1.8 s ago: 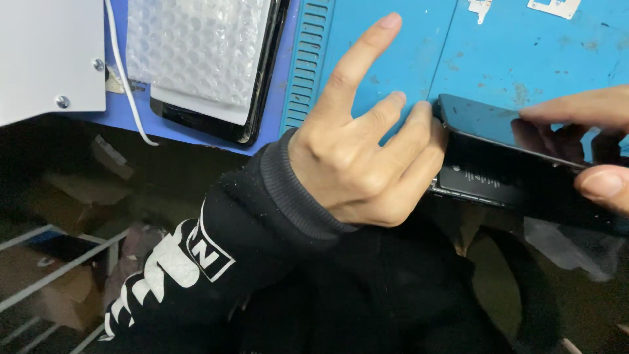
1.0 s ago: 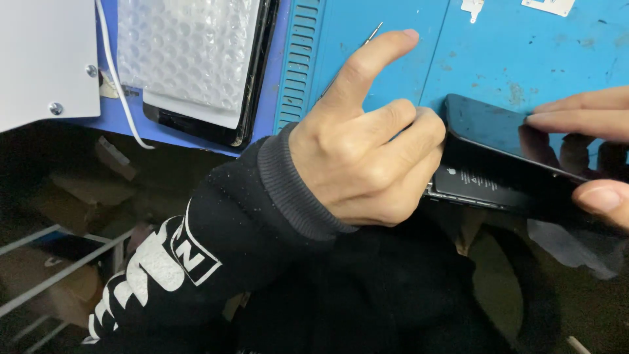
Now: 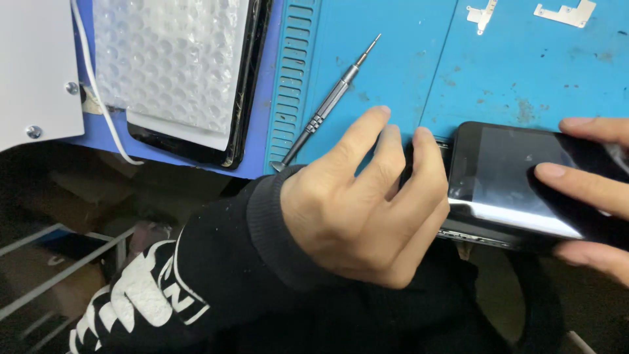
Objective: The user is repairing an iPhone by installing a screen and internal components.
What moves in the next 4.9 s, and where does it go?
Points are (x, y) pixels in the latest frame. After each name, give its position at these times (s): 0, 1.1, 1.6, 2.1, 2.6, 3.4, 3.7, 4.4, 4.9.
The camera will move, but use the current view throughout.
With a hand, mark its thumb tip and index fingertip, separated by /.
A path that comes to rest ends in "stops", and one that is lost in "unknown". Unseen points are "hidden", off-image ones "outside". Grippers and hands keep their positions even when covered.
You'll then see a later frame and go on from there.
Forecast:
black iPhone screen: (545, 184) (574, 167) (560, 165) (557, 167) (558, 172) (557, 183) (555, 182) (555, 191) (557, 182)
opened iPhone body: (511, 199) (544, 171) (535, 164) stops
left hand: (419, 195)/(414, 156) (460, 167)/(457, 120) (455, 201)/(452, 130) (441, 142)/(467, 113) (423, 160)/(438, 150) (392, 147)/(406, 136) (386, 143)/(407, 127) (383, 142)/(394, 121) (398, 152)/(425, 116)
right hand: (550, 250)/(545, 170) (569, 217)/(563, 147) (568, 220)/(557, 147) (559, 223)/(556, 151) (559, 229)/(557, 157) (552, 241)/(578, 173) (558, 235)/(573, 166) (548, 248)/(570, 170) (565, 239)/(583, 168)

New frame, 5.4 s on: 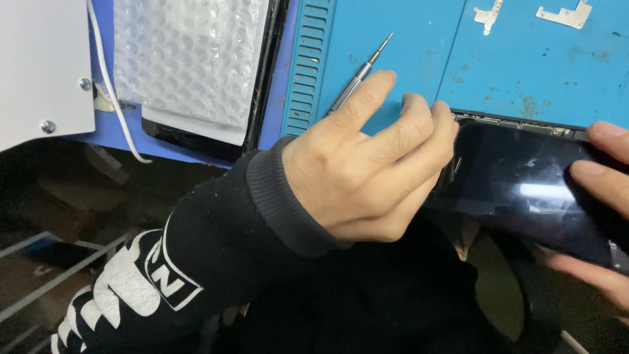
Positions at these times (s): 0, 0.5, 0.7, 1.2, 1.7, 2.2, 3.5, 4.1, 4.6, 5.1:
black iPhone screen: (545, 189) (551, 196) (555, 187) (554, 186) (553, 188) (567, 159) (560, 178) (555, 179) (556, 181) (563, 189)
left hand: (408, 164)/(413, 128) (419, 161)/(419, 136) (417, 155)/(410, 129) (403, 166)/(414, 135) (413, 157)/(428, 135) (407, 152)/(410, 128) (434, 153)/(441, 150) (446, 138)/(473, 114) (465, 154)/(473, 148) (443, 139)/(461, 129)
right hand: (566, 243)/(581, 166) (576, 230)/(595, 164) (624, 188)/(600, 144) (589, 219)/(584, 154) (548, 246)/(580, 166) (583, 200)/(602, 131) (574, 230)/(584, 158) (579, 231)/(576, 163) (559, 235)/(579, 164) (576, 244)/(595, 175)

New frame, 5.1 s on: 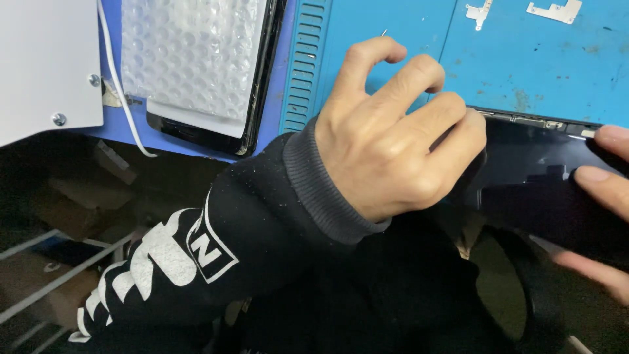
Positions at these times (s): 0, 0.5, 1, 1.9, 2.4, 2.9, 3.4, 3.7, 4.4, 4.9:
black iPhone screen: (555, 187) (558, 178) (556, 163) stops
left hand: (432, 130)/(450, 121) (423, 124)/(427, 126) (417, 124)/(428, 122) (382, 109)/(416, 85) (406, 123)/(421, 120) (410, 117)/(423, 118) (406, 117)/(414, 122) (407, 121)/(408, 128) (394, 132)/(407, 123) (423, 206)/(425, 127)
right hand: (569, 241)/(585, 173) (601, 198)/(590, 155) (596, 191)/(590, 134) (588, 189)/(588, 130) (580, 211)/(574, 153) (570, 215)/(580, 153) (600, 184)/(597, 132) (598, 168)/(589, 116) (589, 176)/(588, 122) (584, 175)/(587, 120)

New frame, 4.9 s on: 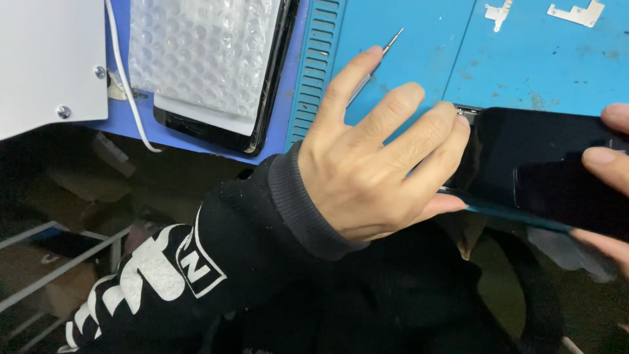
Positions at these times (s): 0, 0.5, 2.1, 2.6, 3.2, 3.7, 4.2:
left hand: (436, 209)/(443, 128) (422, 204)/(437, 134) (410, 176)/(424, 135) (404, 183)/(423, 124) (398, 185)/(394, 115) (364, 130)/(373, 89) (387, 138)/(413, 121)
right hand: (592, 181)/(597, 125) (592, 193)/(596, 136) (608, 177)/(603, 126) (596, 189)/(593, 135) (596, 185)/(597, 128) (567, 215)/(586, 144) (567, 205)/(585, 140)

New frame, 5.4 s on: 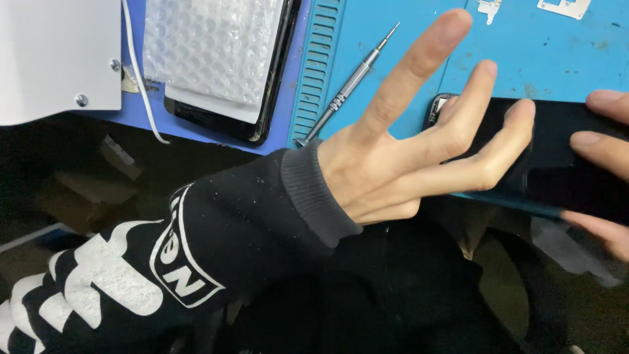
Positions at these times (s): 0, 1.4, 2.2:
black iPhone screen: (550, 155) (550, 158) (578, 133)
left hand: (385, 147)/(428, 108) (413, 152)/(457, 145) (443, 212)/(479, 77)
right hand: (558, 209)/(576, 138) (561, 206)/(570, 135) (582, 180)/(602, 99)

